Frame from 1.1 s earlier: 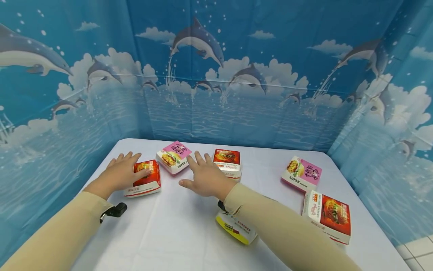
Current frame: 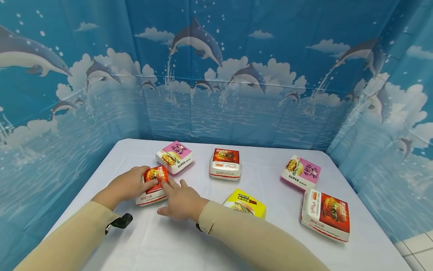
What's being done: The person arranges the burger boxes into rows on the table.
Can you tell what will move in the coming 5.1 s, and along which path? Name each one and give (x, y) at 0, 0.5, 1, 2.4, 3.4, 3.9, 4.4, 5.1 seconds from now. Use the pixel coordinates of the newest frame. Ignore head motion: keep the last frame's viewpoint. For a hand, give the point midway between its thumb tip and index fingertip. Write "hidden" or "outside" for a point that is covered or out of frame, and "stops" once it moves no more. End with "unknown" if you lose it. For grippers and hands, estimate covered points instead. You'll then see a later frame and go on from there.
red and white burger box: (152, 187) (156, 189) (159, 192) (161, 194) (168, 195) stops
left hand: (159, 177) (158, 182) (159, 186) (163, 185) (168, 188) stops
right hand: (165, 198) (171, 196) (175, 193) (178, 193) (184, 192) (185, 192) stops

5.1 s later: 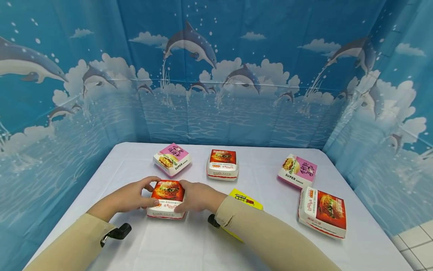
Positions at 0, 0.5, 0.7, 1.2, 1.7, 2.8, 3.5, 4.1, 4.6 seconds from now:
left hand: (167, 193) (163, 182) (160, 169) (164, 156) (170, 155) (173, 159) (173, 160) stops
right hand: (183, 197) (185, 189) (188, 179) (189, 166) (185, 162) (185, 164) (187, 165) stops

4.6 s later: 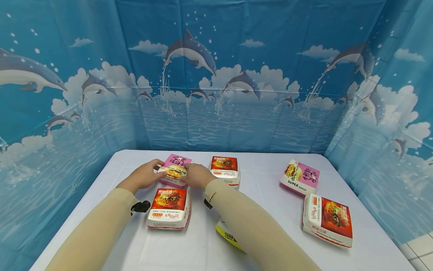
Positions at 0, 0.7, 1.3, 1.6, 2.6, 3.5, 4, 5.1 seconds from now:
left hand: (172, 169) (172, 170) (173, 171) (172, 171) (172, 172) (172, 172) (169, 167) (199, 151)
right hand: (189, 172) (189, 172) (191, 172) (191, 171) (192, 171) (192, 171) (195, 165) (226, 150)

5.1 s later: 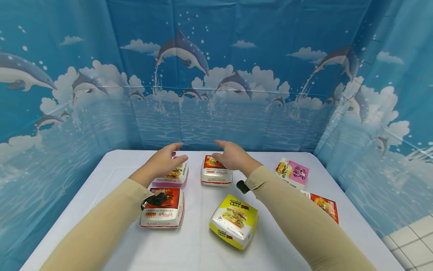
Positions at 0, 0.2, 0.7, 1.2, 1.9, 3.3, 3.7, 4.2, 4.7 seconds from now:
left hand: (192, 150) (200, 151) (213, 157) (218, 164) (219, 166) (219, 168) (219, 168) (219, 168) (218, 164)
right hand: (219, 148) (225, 152) (233, 163) (233, 165) (233, 169) (233, 170) unknown

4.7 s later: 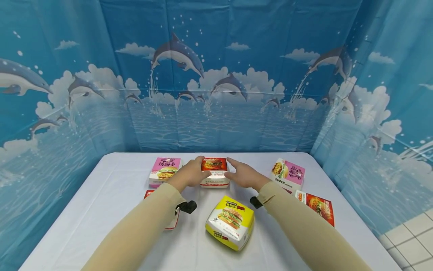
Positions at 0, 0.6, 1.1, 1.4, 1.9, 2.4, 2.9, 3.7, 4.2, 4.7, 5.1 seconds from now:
yellow and white burger box: (230, 222) (230, 222) (230, 223) (230, 223) (229, 222) (227, 220) (224, 217) (219, 213) stops
left hand: (214, 165) (226, 185) (232, 208) (231, 209) (231, 209) (228, 208) (222, 207) (217, 204) stops
right hand: (232, 166) (240, 187) (244, 220) (244, 220) (242, 220) (240, 216) (240, 212) (233, 209) stops

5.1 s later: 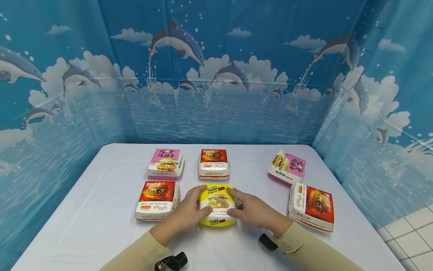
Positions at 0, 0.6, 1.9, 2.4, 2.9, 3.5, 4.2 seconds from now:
left hand: (217, 196) (217, 181) (259, 163) (277, 173) (286, 172) (284, 167) (288, 168)
right hand: (232, 201) (234, 198) (266, 181) (289, 180) (300, 174) (304, 166) (305, 169)

